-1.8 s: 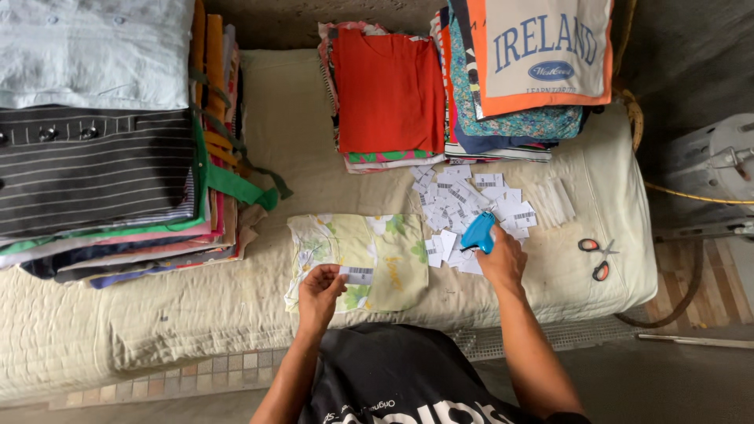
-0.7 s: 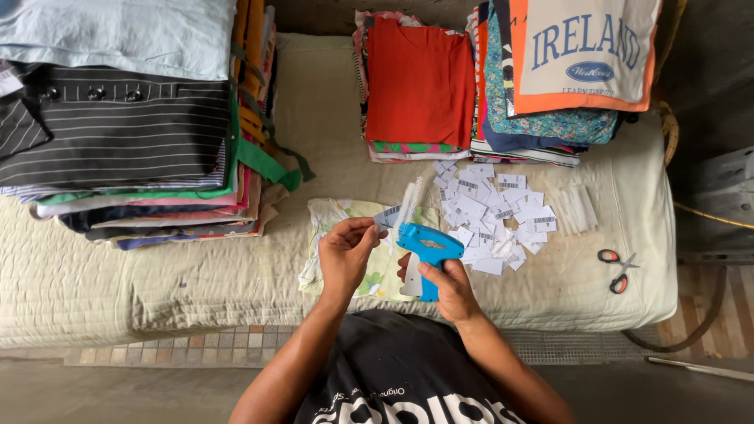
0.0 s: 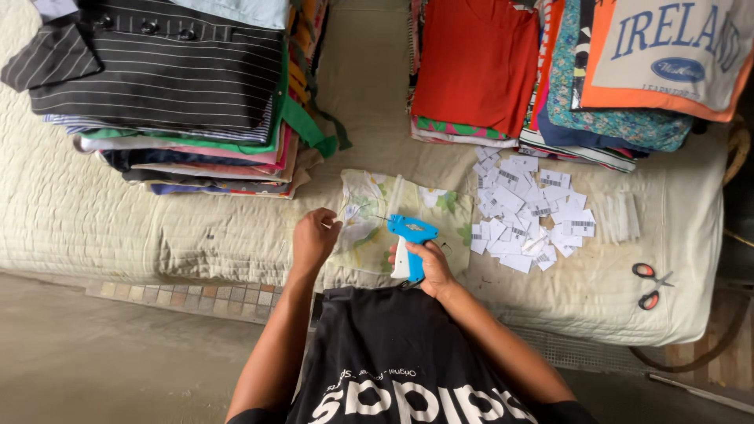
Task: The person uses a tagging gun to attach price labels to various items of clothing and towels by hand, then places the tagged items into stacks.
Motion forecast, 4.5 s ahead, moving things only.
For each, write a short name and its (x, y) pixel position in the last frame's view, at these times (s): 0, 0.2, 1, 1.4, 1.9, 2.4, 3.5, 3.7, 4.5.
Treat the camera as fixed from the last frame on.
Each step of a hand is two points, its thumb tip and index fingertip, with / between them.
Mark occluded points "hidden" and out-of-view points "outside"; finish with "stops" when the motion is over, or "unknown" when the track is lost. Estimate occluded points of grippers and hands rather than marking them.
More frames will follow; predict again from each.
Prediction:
blue tagging gun: (410, 239) (398, 239) (382, 225) (379, 221) (381, 224) (412, 217) (519, 236) stops
pale yellow floral top: (405, 224) (405, 224) (404, 225) (404, 226) (406, 225) (405, 228) (406, 231) (406, 230) (322, 125)
white barcode label: hidden hidden hidden hidden hidden (364, 201) (364, 201) (364, 201) (253, 39)
left hand: (343, 227)/(338, 218) (356, 225)/(345, 215) (349, 211)/(348, 205) (348, 210)/(349, 206) (355, 213)/(351, 204) (340, 213)/(342, 209) (366, 248)/(345, 237) (369, 247)/(354, 231) (222, 121)/(229, 72)
right hand: (404, 246)/(400, 242) (389, 249)/(391, 245) (370, 234)/(375, 233) (364, 231)/(370, 235) (366, 234)/(372, 236) (402, 230)/(404, 222) (453, 248)/(460, 258) (448, 248)/(463, 251) (401, 146)/(413, 116)

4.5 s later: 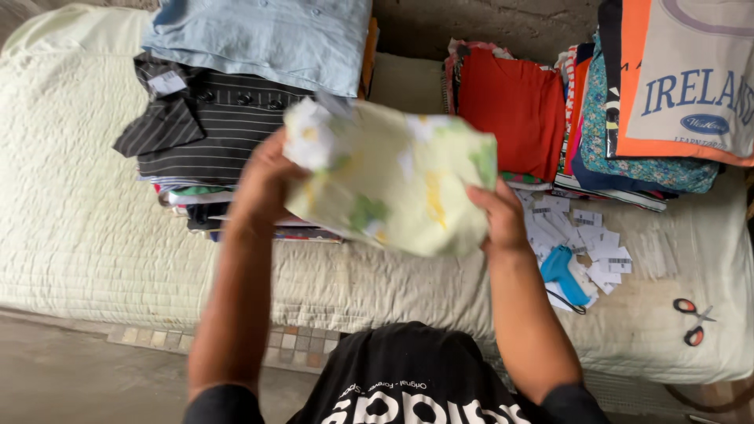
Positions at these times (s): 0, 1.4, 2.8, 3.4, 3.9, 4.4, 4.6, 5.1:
pale yellow floral top: (389, 177) (236, 105) stops
red top: (511, 108) (513, 114) (482, 272) (465, 274) stops
white barcode label: (333, 106) (179, 59) stops
white barcode label: hidden hidden hidden hidden hidden hidden (526, 265) (549, 255)
left hand: (311, 178)/(317, 135) (385, 290)/(379, 263) (427, 248)/(455, 250) (401, 259)/(396, 245) (407, 272)/(393, 255) (403, 271)/(392, 258) (404, 272)/(393, 258) (415, 269)/(406, 254)
right hand: (466, 195)/(473, 168) (509, 168)/(507, 169) (493, 281)/(496, 253) (482, 299)/(491, 272) (511, 290)/(512, 269) (518, 288)/(522, 263) (521, 277)/(525, 260) (546, 261)/(555, 249)

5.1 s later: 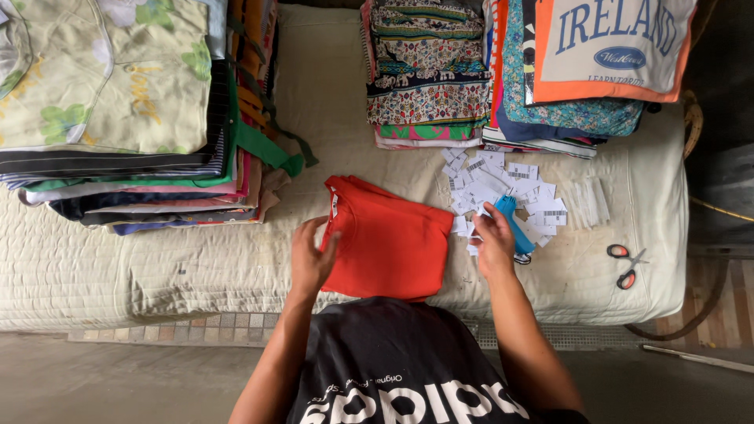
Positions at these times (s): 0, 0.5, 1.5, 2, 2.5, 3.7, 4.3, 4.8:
blue tagging gun: (510, 221) (510, 221) (558, 219) (458, 239) (437, 239) (374, 221) stops
white barcode label: (481, 212) (418, 236) (378, 211) (406, 200) hidden hidden hidden hidden
left hand: (338, 240)/(328, 225) (428, 245)/(424, 239) (366, 215)/(365, 213) (390, 213)/(387, 204) (400, 228)/(405, 220) (346, 214)/(344, 205) (351, 209)/(349, 199) (359, 213)/(351, 205)
right hand: (477, 219)/(487, 205) (437, 235)/(432, 238) (528, 234)/(565, 217) (439, 263)/(436, 240) (428, 263)/(426, 247) (364, 227)/(370, 232) (365, 230)/(369, 233) (364, 229)/(355, 230)

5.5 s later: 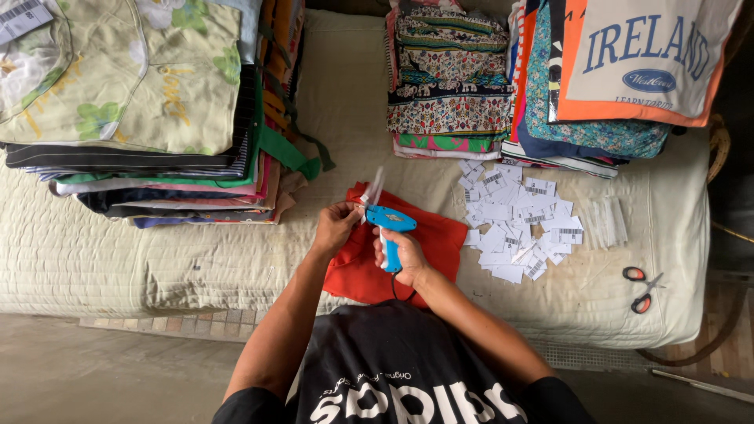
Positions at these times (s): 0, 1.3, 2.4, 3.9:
blue tagging gun: (389, 228) (535, 228) (528, 238) (528, 238)
red top: (395, 247) (395, 245) (404, 232) outside
white barcode label: hidden (356, 209) (344, 162) outside
left hand: (371, 208)/(370, 210) (360, 246)/(334, 242) (372, 217)/(368, 204) (99, 96)/(109, 109)
right hand: (376, 229)/(369, 231) (526, 247)/(551, 229) (462, 232)/(471, 226) (332, 138)/(337, 137)

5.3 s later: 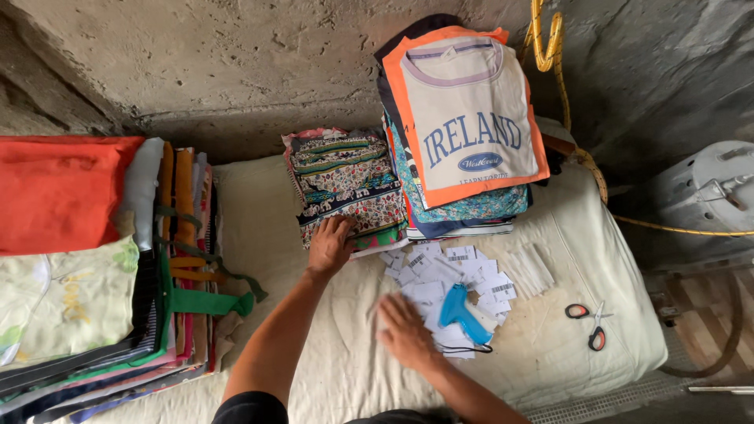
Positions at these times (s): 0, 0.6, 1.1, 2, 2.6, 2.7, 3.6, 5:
elephant-patterned garment: (348, 186) (346, 184) (353, 235) (334, 346) (336, 348) (334, 349) (330, 353) (312, 356)
white barcode label: hidden hidden hidden hidden hidden hidden (418, 270) (349, 353)
left hand: (357, 246)/(358, 221) (347, 235)/(352, 227) (365, 325)/(359, 318) (270, 352)/(295, 353) (311, 397)/(280, 370) (294, 403)/(278, 369) (276, 403)/(271, 381) (350, 369)/(353, 355)
right hand: (375, 335)/(376, 304) (357, 270)/(358, 267) (362, 263)/(380, 246) (372, 347)/(384, 328) (378, 360)/(401, 331) (388, 333)/(403, 313) (426, 280)/(421, 274) (471, 324)/(485, 299)

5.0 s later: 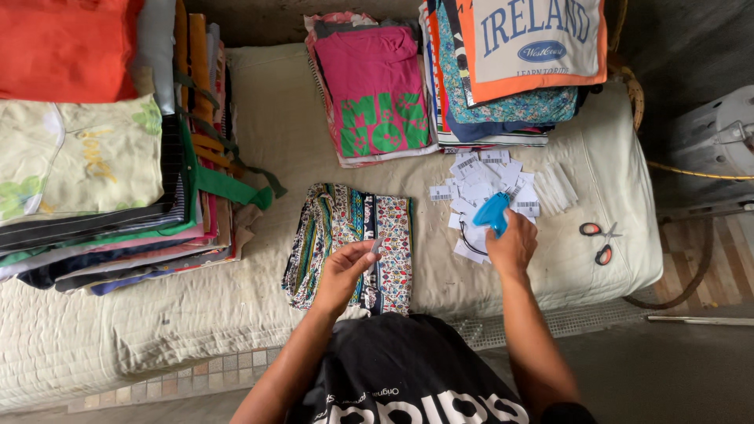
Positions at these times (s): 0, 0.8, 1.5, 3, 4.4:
blue tagging gun: (492, 213) (513, 220) (467, 218) (446, 238) (369, 280)
white barcode label: (376, 247) (430, 223) (432, 230) (400, 218) hidden
left hand: (376, 262)/(379, 250) (429, 232)/(430, 219) (440, 252)/(438, 232) (399, 228)/(398, 210) (322, 293)/(319, 289)
right hand: (490, 234)/(507, 212) (511, 239)/(506, 218) (436, 233)/(444, 222) (437, 262)/(422, 243) (368, 295)/(359, 292)

